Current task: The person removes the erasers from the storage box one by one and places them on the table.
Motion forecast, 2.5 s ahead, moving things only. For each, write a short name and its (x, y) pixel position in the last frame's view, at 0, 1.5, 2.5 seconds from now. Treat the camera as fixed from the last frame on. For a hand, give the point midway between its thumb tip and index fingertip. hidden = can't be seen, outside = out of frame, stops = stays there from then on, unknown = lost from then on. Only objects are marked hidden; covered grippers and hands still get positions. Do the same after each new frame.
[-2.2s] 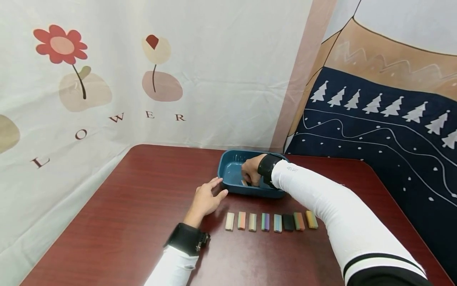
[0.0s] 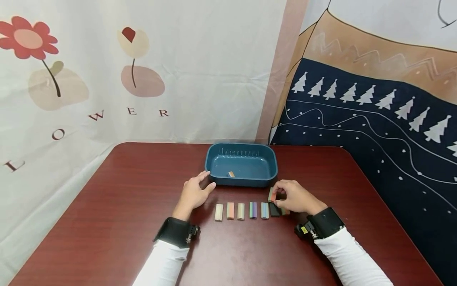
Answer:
right hand: (276, 200) (273, 187) (237, 167)

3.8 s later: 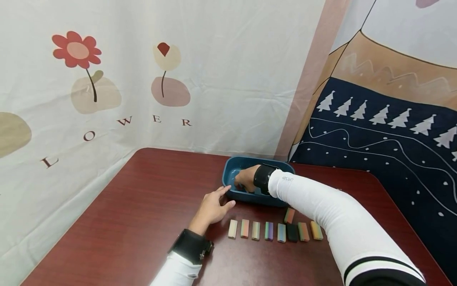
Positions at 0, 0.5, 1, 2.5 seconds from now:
tan and blue striped eraser: hidden hidden (247, 182) (261, 214)
right hand: (246, 192) (246, 192) (246, 187) (262, 215)

